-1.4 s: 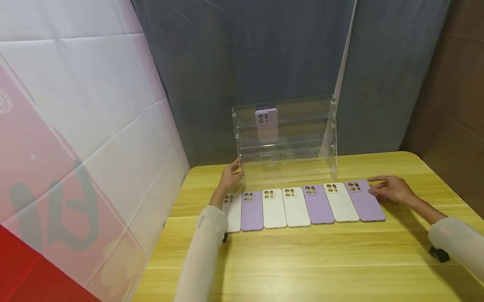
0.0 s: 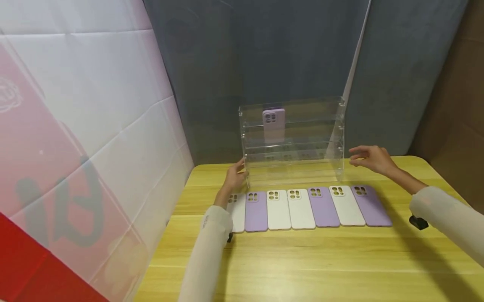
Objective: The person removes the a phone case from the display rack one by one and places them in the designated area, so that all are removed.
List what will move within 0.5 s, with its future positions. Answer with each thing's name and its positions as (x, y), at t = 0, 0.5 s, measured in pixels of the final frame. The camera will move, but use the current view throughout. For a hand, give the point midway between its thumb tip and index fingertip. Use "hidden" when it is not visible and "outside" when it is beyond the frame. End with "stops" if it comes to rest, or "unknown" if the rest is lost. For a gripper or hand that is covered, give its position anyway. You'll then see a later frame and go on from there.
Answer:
right hand: (338, 157) (315, 143)

